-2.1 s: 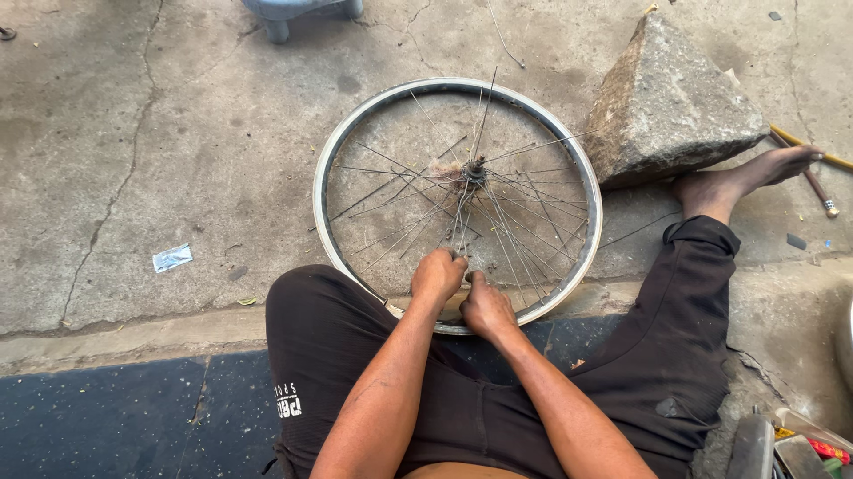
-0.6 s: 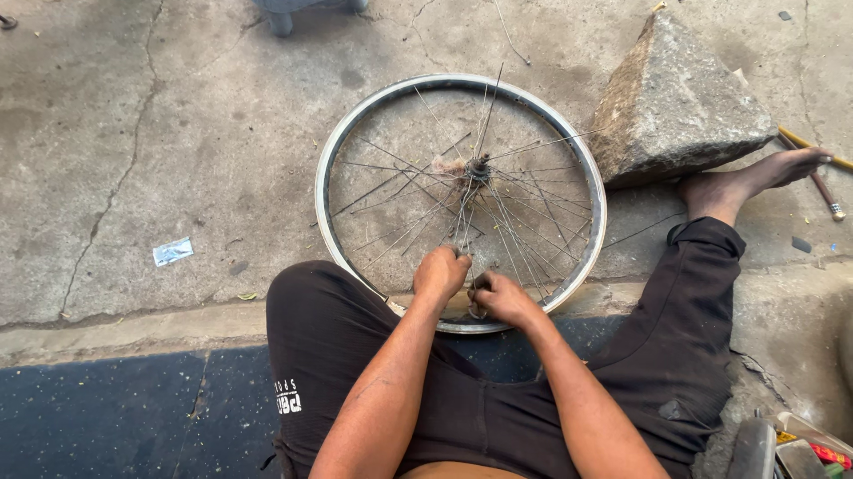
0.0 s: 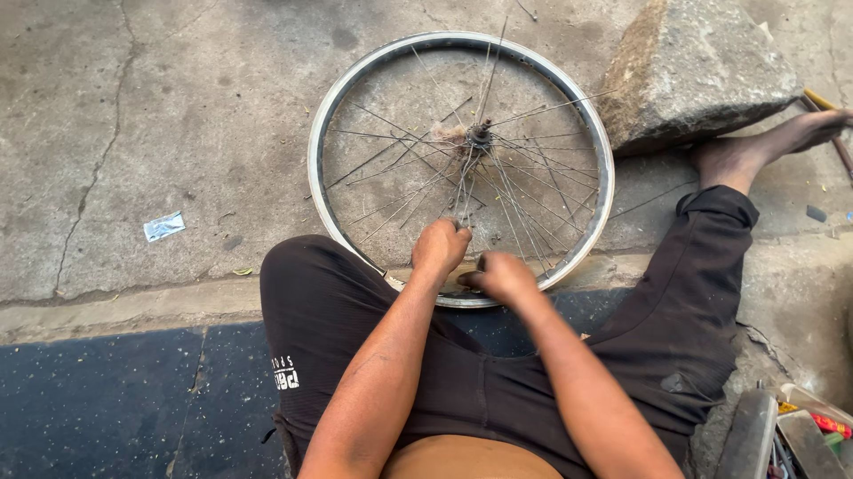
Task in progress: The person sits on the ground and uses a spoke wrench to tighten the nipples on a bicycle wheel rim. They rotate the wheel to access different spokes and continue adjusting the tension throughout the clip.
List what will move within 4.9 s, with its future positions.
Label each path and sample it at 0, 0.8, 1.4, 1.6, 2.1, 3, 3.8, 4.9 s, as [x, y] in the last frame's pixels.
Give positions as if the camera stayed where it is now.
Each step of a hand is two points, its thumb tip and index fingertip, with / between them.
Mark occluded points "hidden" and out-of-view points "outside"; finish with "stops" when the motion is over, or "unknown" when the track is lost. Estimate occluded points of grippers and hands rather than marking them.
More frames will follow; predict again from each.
small round metal spoke wrench: [480, 266] [480, 281] [474, 262] [480, 280] [477, 284] [472, 264] [482, 270] [488, 292]
left hand: [468, 231]/[458, 234] [469, 231]/[460, 231] [468, 231]/[458, 234] [468, 230]/[458, 233] [468, 231]/[459, 236] [467, 231]/[458, 234] [468, 231]/[459, 232] [478, 242]/[464, 251]
right hand: [463, 279]/[480, 271] [480, 270]/[473, 260] [460, 274]/[477, 257] [472, 264]/[477, 264] [462, 274]/[480, 256] [452, 278]/[475, 268] [481, 258]/[477, 258] [486, 264]/[483, 282]

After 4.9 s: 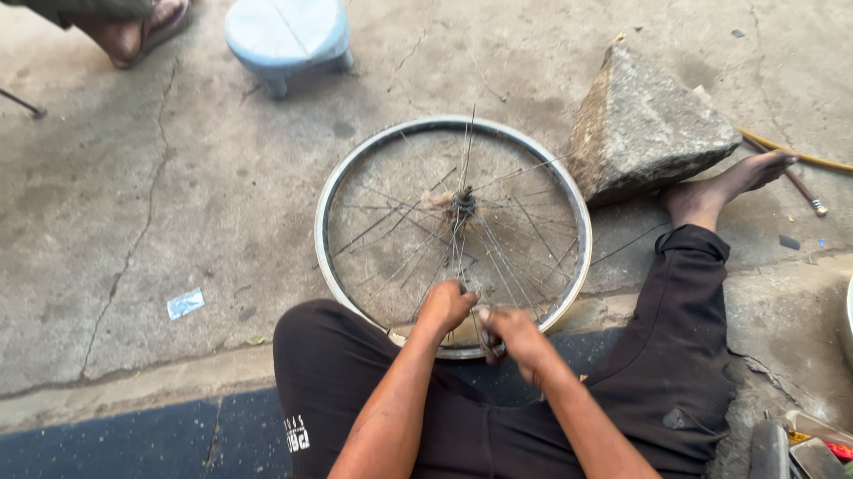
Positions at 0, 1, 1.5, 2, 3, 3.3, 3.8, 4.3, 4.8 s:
bicycle wheel with silver rim: [453, 236] [447, 229] [449, 220] [450, 214] [448, 200] [447, 200] [449, 200] [448, 201] [433, 202]
small round metal spoke wrench: [488, 341] [482, 376] [473, 341] hidden hidden hidden hidden hidden hidden
left hand: [475, 295]/[463, 304] [485, 301]/[462, 271] [479, 287]/[470, 265] [480, 328]/[495, 294] [490, 304]/[491, 286] [490, 306]/[491, 286] [492, 308]/[492, 287] [489, 307]/[490, 289] [482, 306]/[488, 282]
right hand: [483, 314]/[483, 332] [471, 346]/[467, 353] [473, 335]/[468, 336] [491, 324]/[484, 320] [505, 302]/[508, 304] [505, 300]/[508, 303] stops

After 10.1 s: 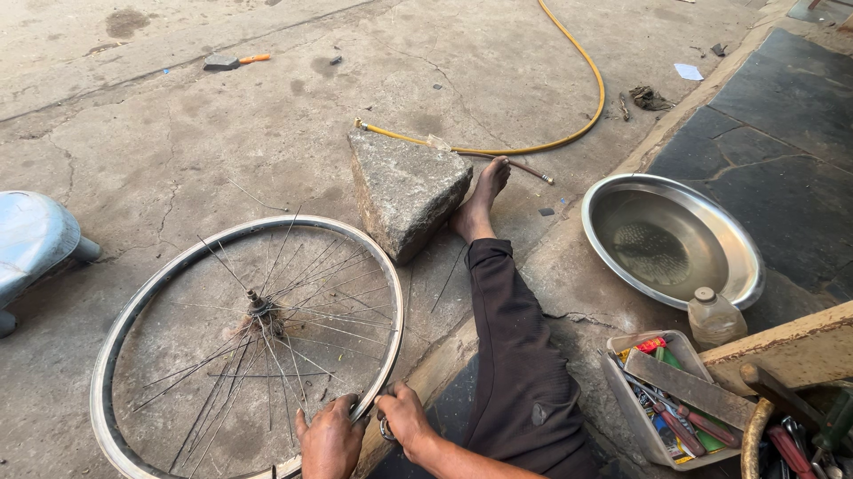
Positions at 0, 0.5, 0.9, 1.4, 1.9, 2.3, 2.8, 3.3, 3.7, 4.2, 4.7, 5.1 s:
bicycle wheel with silver rim: [248, 349] [250, 350] [252, 352] [255, 350] [266, 345] [266, 346] [271, 353] [275, 351] [273, 350] [289, 356] [286, 358] [281, 359]
small round metal spoke wrench: [386, 428] [386, 430] [386, 428] [387, 426] [390, 434] [392, 434] [416, 382] [416, 387] [413, 394] [436, 437] hidden hidden
left hand: [366, 421]/[353, 399] [361, 425]/[353, 400] [362, 421]/[354, 401] [363, 423]/[356, 398] [358, 427]/[351, 406] [370, 433]/[356, 413] [367, 438]/[347, 442] [352, 434]/[340, 444] [340, 419]/[337, 425] [338, 442]/[333, 454] [334, 428]/[316, 438] [317, 408]/[250, 385]
right hand: [377, 398]/[377, 400] [373, 402]/[377, 402] [380, 396]/[377, 406] [380, 399]/[380, 400] [377, 409]/[373, 413] [378, 402]/[378, 414] [414, 353]/[416, 360] [404, 358]/[408, 369] [400, 366]/[404, 379] [407, 416]/[418, 427] [381, 430]/[385, 419] outside/[369, 450]

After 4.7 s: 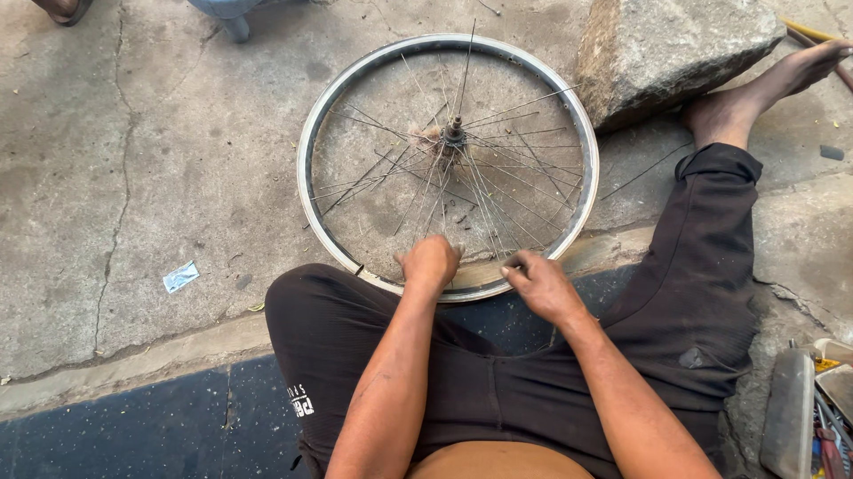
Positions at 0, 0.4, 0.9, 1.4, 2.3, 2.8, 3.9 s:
small round metal spoke wrench: hidden hidden hidden hidden [523, 285] [543, 242] [546, 245]
left hand: [460, 249]/[441, 248] [457, 224]/[412, 174] [428, 213]/[407, 176] [406, 205]/[385, 176] [473, 246]/[445, 194] [457, 236]/[434, 199] [510, 283]/[502, 273]
right hand: [504, 272]/[509, 267] [484, 312]/[485, 281] [481, 297]/[487, 279] [474, 296]/[482, 280] [501, 260]/[496, 263] [545, 233]/[544, 227] [546, 233]/[543, 226]

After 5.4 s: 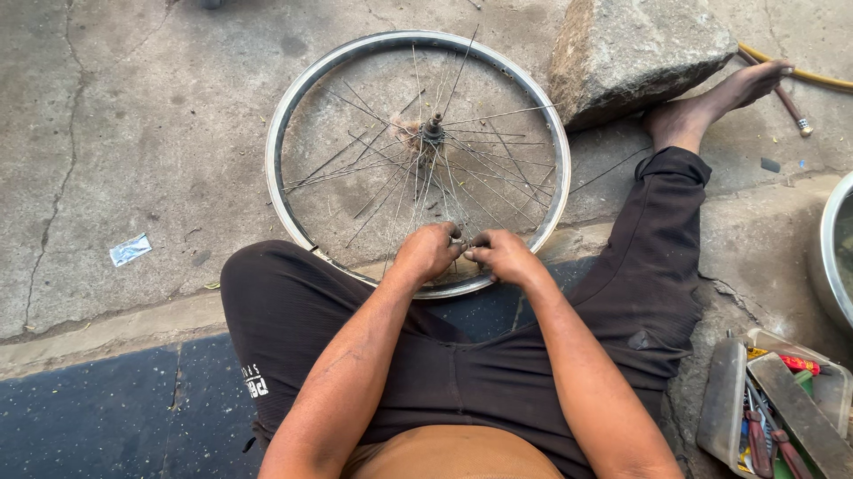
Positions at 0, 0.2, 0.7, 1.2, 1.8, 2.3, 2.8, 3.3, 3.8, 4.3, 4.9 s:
right hand: [467, 254]/[472, 251] [462, 262]/[480, 251] [467, 259]/[479, 244] [468, 258]/[478, 241] [473, 245]/[483, 251] [485, 249]/[477, 240] [476, 250]/[476, 246] [481, 247]/[475, 239] [463, 266]/[479, 259] [477, 252]/[476, 245] [475, 248]/[474, 242]

